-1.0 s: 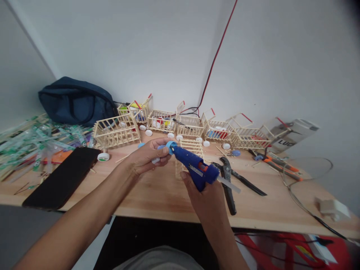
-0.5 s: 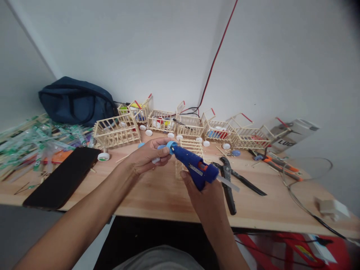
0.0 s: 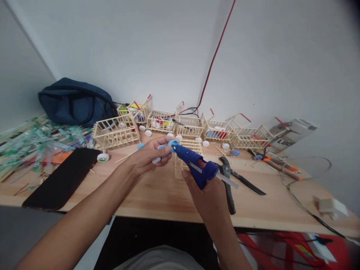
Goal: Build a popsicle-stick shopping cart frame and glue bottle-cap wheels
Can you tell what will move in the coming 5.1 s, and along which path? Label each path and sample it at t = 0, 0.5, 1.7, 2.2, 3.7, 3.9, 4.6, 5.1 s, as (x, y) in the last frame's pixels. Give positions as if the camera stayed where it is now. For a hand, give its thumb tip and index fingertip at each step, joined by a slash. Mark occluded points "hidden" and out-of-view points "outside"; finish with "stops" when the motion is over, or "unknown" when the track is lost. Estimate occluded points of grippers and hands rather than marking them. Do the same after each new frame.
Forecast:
blue hot glue gun: (195, 161) (204, 161) (202, 158) (219, 163) (222, 166) (222, 167) (219, 167) (207, 172)
light blue bottle cap: (173, 146) (179, 143) (179, 141) (205, 148) (138, 158) (135, 156) stops
purple-blue bottle cap: (161, 147) (163, 153) (165, 148) (166, 149) (129, 159) (126, 159) (131, 160) (155, 167)
white bottle cap: (156, 160) (155, 159) (156, 157) hidden hidden hidden (121, 166) (144, 178)
left hand: (173, 149)/(175, 145) (171, 143)/(179, 142) (168, 145)/(178, 135) (181, 157)/(186, 135) (139, 163)/(141, 154) (136, 161)/(139, 153) (137, 159)/(138, 148) (161, 165)/(159, 163)
right hand: (185, 169)/(186, 169) (191, 167)/(192, 167) (193, 163)/(191, 172) (226, 172)/(215, 186) (213, 175)/(207, 177) (211, 175)/(206, 177) (205, 176)/(202, 178) (193, 181)/(191, 187)

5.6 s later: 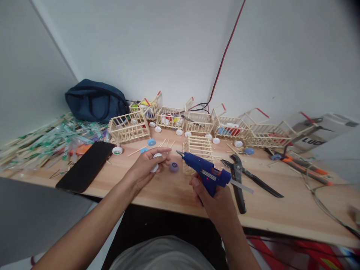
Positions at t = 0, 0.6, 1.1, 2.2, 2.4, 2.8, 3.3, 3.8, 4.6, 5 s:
blue hot glue gun: (205, 170) (218, 167) (198, 173) (206, 169) (204, 172) (199, 176) (193, 175) stops
white bottle cap: (157, 156) (156, 150) (155, 155) (163, 152) (164, 153) stops
white bottle cap: (154, 168) (151, 160) (151, 164) (154, 169) stops
left hand: (170, 157)/(170, 151) (161, 149)/(160, 146) (159, 158)/(159, 148) (164, 153)/(166, 150) (164, 149)/(169, 150) (165, 146)/(172, 150) (166, 147)/(170, 150) (166, 149)/(171, 151) (166, 154)/(172, 152) (166, 153)/(171, 153)
right hand: (192, 178)/(192, 180) (200, 173)/(199, 179) (187, 178)/(186, 182) (191, 175)/(190, 179) (191, 180)/(191, 183) (189, 182)/(187, 180) (184, 181)/(183, 177) (183, 181)/(182, 179) (183, 181)/(183, 176) (182, 182)/(182, 176)

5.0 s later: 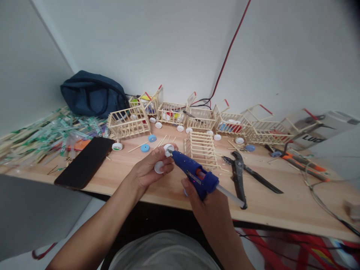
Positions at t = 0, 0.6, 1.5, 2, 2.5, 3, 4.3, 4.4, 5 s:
blue hot glue gun: (194, 172) (192, 175) (192, 177) stops
left hand: (169, 149)/(174, 149) (163, 148)/(173, 150) (164, 143)/(171, 146) (162, 146)/(171, 148) (164, 146)/(171, 148) (164, 149)/(171, 148) (164, 154)/(172, 152) (163, 153)/(172, 152) (166, 154)/(173, 154)
right hand: (186, 178)/(185, 173) (183, 182)/(181, 183) (183, 183)/(186, 187) (180, 183)/(184, 188) (180, 182)/(183, 185) stops

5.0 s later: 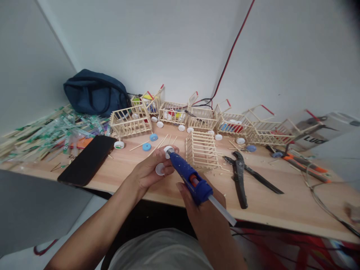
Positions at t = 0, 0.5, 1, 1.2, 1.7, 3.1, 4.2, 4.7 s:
blue hot glue gun: (191, 176) (191, 176) (206, 174) (205, 175) (193, 171) (188, 172) (194, 167) (197, 164)
white bottle cap: (168, 151) (169, 151) (159, 142) (161, 143) (166, 148) (166, 153) (169, 150) (172, 149)
white bottle cap: (160, 170) (161, 169) (153, 162) (154, 163) (157, 167) stops
left hand: (168, 152)/(175, 153) (170, 152)/(175, 152) (157, 139)/(161, 139) (159, 141)/(164, 141) (165, 148)/(169, 145) (167, 151)/(165, 156) (170, 152)/(174, 153) (173, 156)/(174, 145)
right hand: (181, 181)/(183, 185) (181, 181)/(183, 184) (194, 179)/(193, 176) (194, 180)/(193, 173) (184, 179)/(184, 182) (181, 180)/(181, 180) (184, 175)/(182, 175) (191, 169)/(186, 183)

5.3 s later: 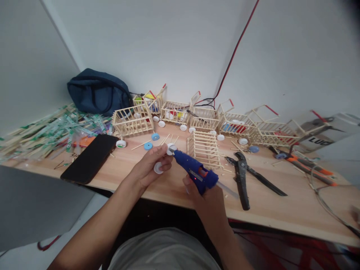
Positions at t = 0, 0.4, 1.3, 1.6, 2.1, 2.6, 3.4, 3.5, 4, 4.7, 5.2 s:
blue hot glue gun: (196, 170) (209, 172) (196, 170) (197, 170) (198, 167) (196, 172) (209, 173) (210, 173) (207, 171) (213, 172) (212, 172)
white bottle cap: (170, 149) (165, 143) (170, 148) (171, 149) (173, 150) (173, 150) (155, 143) (151, 144) (132, 150) (129, 148) (132, 148)
white bottle cap: (159, 167) (157, 167) (158, 169) (158, 169) (159, 170) (160, 169) (145, 166) (139, 166) (130, 155) (119, 143) (148, 148)
left hand: (170, 146)/(171, 153) (164, 141)/(170, 147) (169, 150)/(172, 151) (171, 154)/(176, 150) (172, 157)/(177, 149) (173, 153)/(178, 149) (155, 143)/(160, 144) (150, 143)/(153, 146) (135, 145)/(133, 149) (121, 138)/(122, 136) (149, 142)/(151, 134)
right hand: (185, 176)/(187, 179) (195, 180)/(195, 181) (186, 176)/(185, 172) (186, 176)/(185, 175) (189, 172)/(185, 185) (185, 178)/(184, 181) (196, 178)/(195, 180) (196, 178)/(196, 180) (194, 177)/(193, 179) (198, 176)/(199, 180) (201, 176)/(199, 179)

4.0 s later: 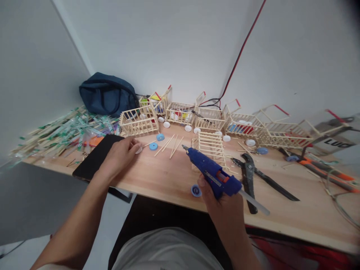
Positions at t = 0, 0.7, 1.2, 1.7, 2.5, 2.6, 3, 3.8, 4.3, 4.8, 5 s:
blue hot glue gun: (213, 172) (218, 172) (218, 172) (218, 172) (213, 171) (212, 171) (208, 171) (204, 170) (202, 171) (198, 170) (198, 169)
white bottle cap: (136, 154) (127, 142) (153, 148) (167, 142) (177, 146) (176, 145) (178, 146) (178, 147) stops
left hand: (141, 145)/(139, 148) (128, 138)/(129, 136) (155, 142)/(156, 134) (170, 146)/(173, 139) (173, 146)/(179, 141) (173, 143)/(180, 140) (175, 143)/(181, 142) (176, 144)/(179, 144) stops
right hand: (199, 177)/(198, 180) (203, 176)/(203, 181) (205, 177)/(204, 180) (207, 178)/(207, 189) (203, 176)/(201, 177) (202, 177)/(199, 174) (198, 176)/(196, 172) (193, 176)/(193, 171) (193, 176)/(192, 172) (190, 176)/(192, 179) (190, 176)/(192, 180)

